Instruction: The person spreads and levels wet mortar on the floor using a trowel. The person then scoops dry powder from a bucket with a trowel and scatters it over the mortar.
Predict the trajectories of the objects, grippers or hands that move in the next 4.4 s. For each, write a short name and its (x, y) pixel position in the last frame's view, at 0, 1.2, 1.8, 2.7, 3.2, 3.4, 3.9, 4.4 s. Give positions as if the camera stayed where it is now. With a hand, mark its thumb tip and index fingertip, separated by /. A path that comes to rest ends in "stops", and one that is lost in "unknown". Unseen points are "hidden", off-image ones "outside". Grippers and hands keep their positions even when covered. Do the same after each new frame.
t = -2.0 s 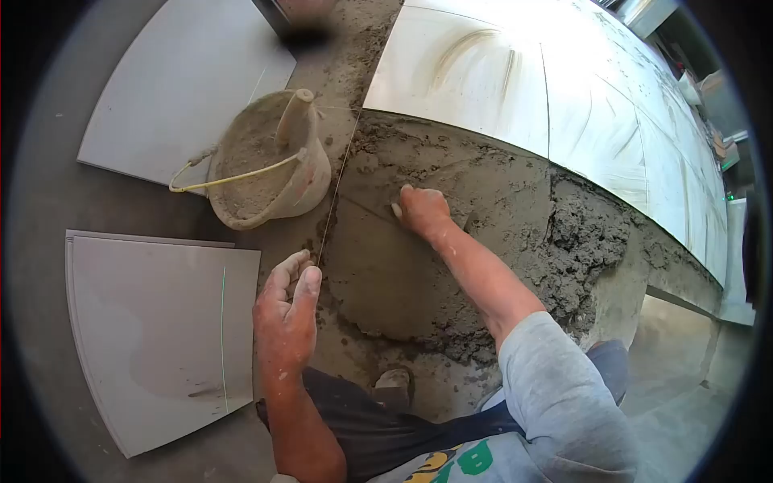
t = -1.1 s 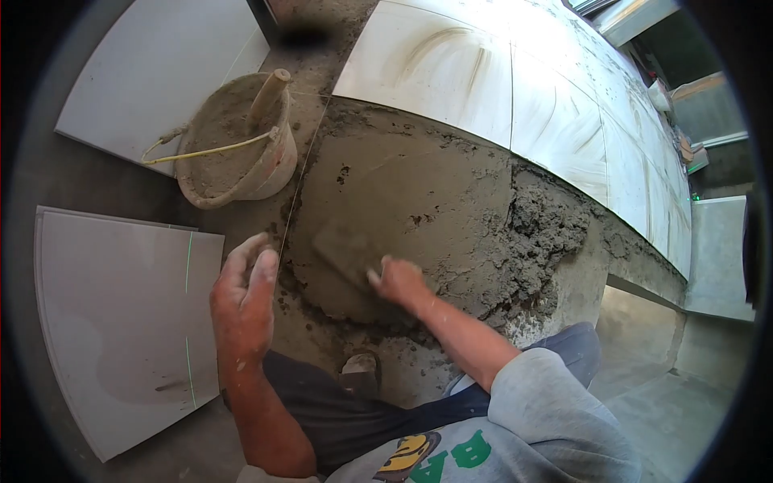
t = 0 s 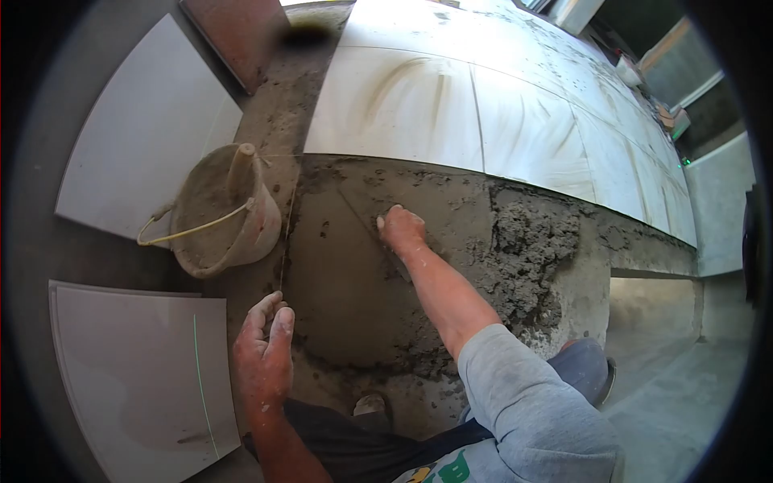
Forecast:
rectangular mortar trowel: (382, 232) (366, 174) (435, 177) (555, 217) (559, 239) (480, 320) (561, 319) (527, 326)
left hand: (286, 311)/(275, 299) (312, 380)/(292, 364) (405, 390)/(368, 373) (470, 332)/(438, 307) (420, 261)/(402, 241) (383, 249)/(368, 236) (366, 261)/(357, 250) (372, 259)/(360, 247)
right hand: (380, 221)/(395, 219) (356, 166)/(374, 162) (430, 170)/(443, 166) (557, 211)/(563, 205) (573, 249)/(578, 262) (488, 313)/(499, 322) (553, 317)/(548, 326) (506, 334)/(508, 346)

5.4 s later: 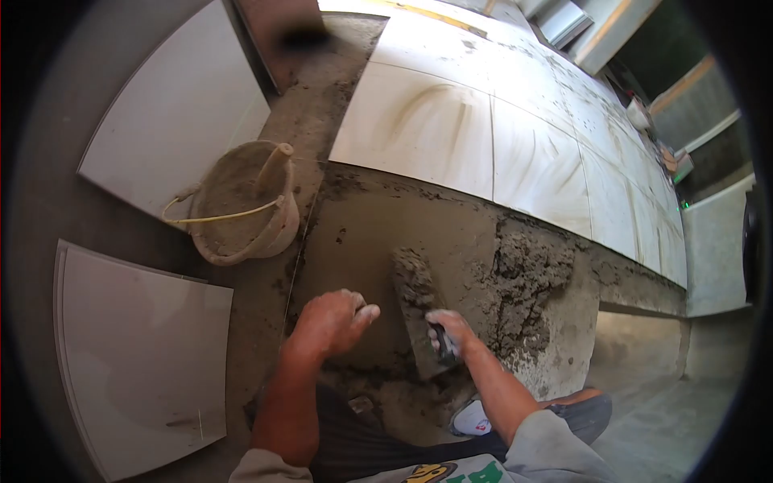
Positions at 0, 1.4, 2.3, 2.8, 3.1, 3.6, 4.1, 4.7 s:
rectangular mortar trowel: (422, 314) (368, 198) (365, 193) (370, 204) (379, 226) (371, 210) (357, 240) (354, 241)
left hand: (375, 311)/(359, 312) (376, 350)/(358, 324) (403, 357)/(383, 327) (416, 345)/(396, 317) (415, 353)/(397, 325) (390, 361)/(375, 335) (404, 358)/(387, 332) (396, 363)/(381, 338)
right hand: (431, 315)/(428, 321) (371, 194)/(387, 191) (374, 197)/(389, 192) (372, 197)/(387, 194) (382, 226)/(394, 220) (370, 202)/(382, 202) (358, 241)/(371, 235) (356, 234)/(369, 232)

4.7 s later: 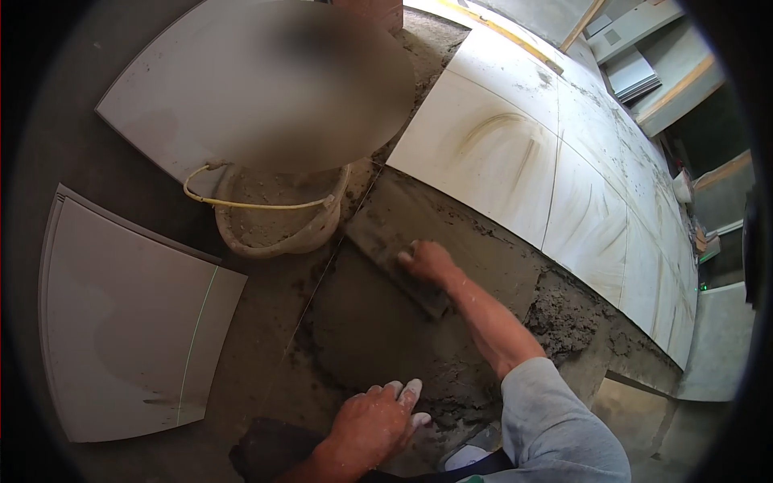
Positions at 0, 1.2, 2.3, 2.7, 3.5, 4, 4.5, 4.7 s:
rectangular mortar trowel: (396, 262) (414, 277) (456, 237) (492, 290) (515, 296) (494, 327) (369, 358) (435, 404)
left hand: (425, 419)/(413, 387) (442, 429)/(433, 393) (452, 421)/(442, 386) (456, 424)/(446, 390) (480, 419)/(473, 389) (472, 430)/(468, 395) (468, 442)/(464, 408) (498, 449)/(499, 417)
right hand: (401, 256)/(414, 255) (422, 278)/(435, 276) (459, 228)/(470, 230) (500, 281)/(511, 282) (520, 288)/(528, 291) (501, 320)/(510, 324) (376, 366)/(389, 359) (413, 419)/(410, 404)

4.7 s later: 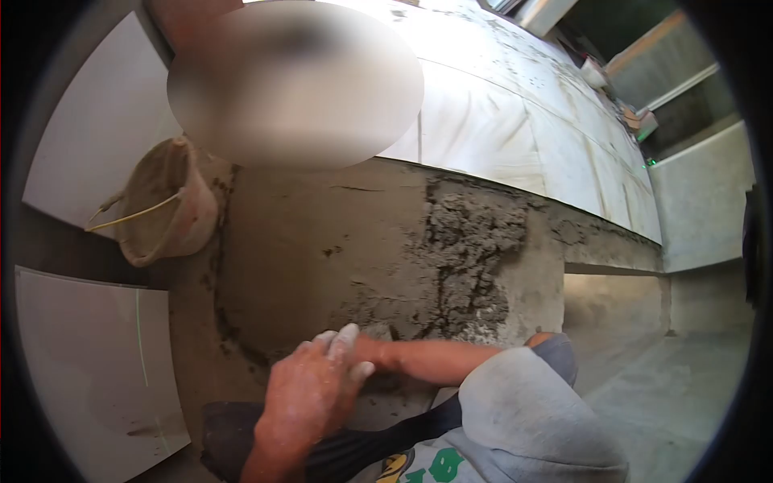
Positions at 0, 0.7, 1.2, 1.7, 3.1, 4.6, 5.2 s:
rectangular mortar trowel: (344, 347) (538, 320) (491, 315) (517, 308) (266, 334) (293, 274) (532, 271)
left hand: (370, 371)/(353, 331) (389, 339)/(378, 310) (411, 336)/(399, 309) (393, 321)/(376, 293) (219, 345)/(235, 347) (232, 344)/(244, 347) (328, 257)/(307, 259)
right hand: (324, 368)/(322, 355) (537, 325)/(542, 333) (485, 329)/(486, 323) (509, 309)/(515, 315) (272, 333)/(288, 317) (301, 274)/(315, 257) (539, 278)/(545, 278)

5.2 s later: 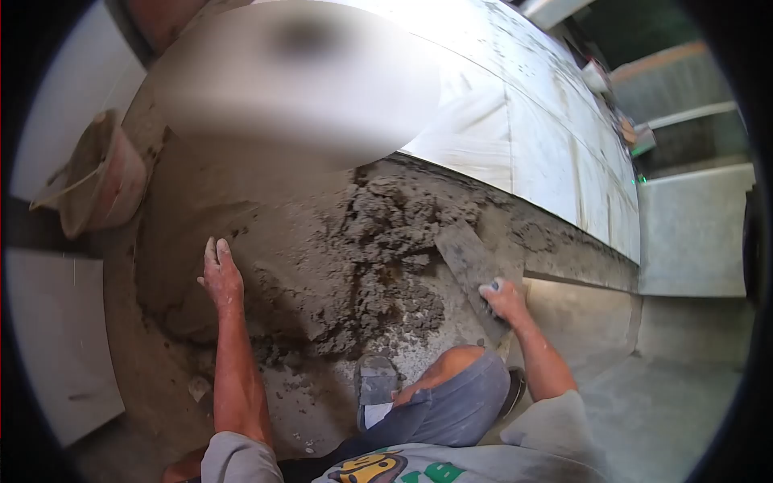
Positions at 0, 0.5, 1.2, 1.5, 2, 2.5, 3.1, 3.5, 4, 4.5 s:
rectangular mortar trowel: (475, 280) (480, 279) (456, 314) (363, 290) (178, 226) (180, 252) (163, 253) (175, 217) (164, 278) (171, 241)
left hand: (221, 241)/(208, 239) (247, 255)/(231, 248) (213, 259)/(199, 258) (146, 217)/(142, 219) (117, 230)/(124, 238) (120, 232)/(132, 246) (128, 235)/(144, 240) (122, 234)/(139, 236) (118, 227)/(136, 227) (112, 225)/(130, 225)
right hand: (481, 290)/(490, 291) (478, 287)/(486, 289) (468, 319)/(475, 323) (383, 303)/(397, 295) (181, 259)/(196, 244) (180, 283)/(188, 273) (165, 258)/(182, 250) (176, 218)/(197, 212) (162, 271)/(183, 265) (169, 243)/(186, 234)

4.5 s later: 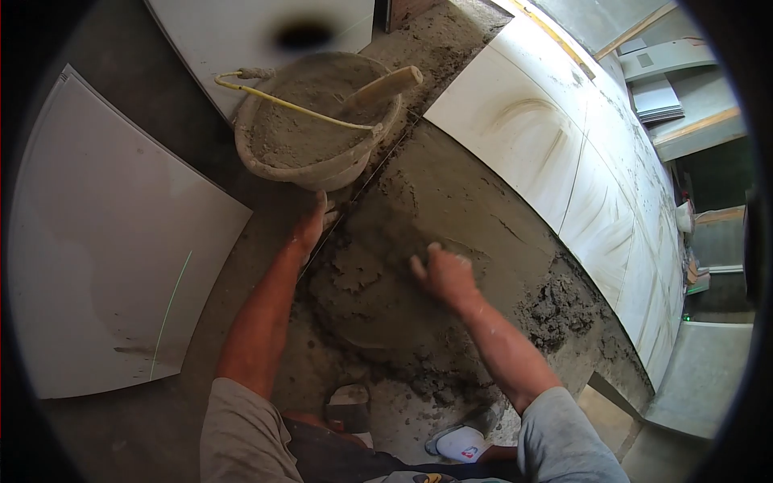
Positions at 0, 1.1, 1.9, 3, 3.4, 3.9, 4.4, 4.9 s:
rectangular mortar trowel: (413, 257) (432, 230) (354, 329) (345, 333) (444, 225) (397, 241) (340, 341) (434, 258)
left hand: (321, 191)/(323, 197) (327, 195)/(330, 217) (303, 201)/(301, 222) (301, 197)/(301, 214) (297, 202)/(280, 220) (295, 202)/(279, 219) (296, 205)/(284, 226) (290, 211)/(276, 230)
right hand: (415, 260)/(436, 260) (440, 218)/(454, 232) (364, 330)/(384, 324) (351, 346)/(369, 339) (453, 218)/(466, 229) (407, 233)/(423, 241) (342, 347)/(360, 342) (442, 273)/(460, 276)

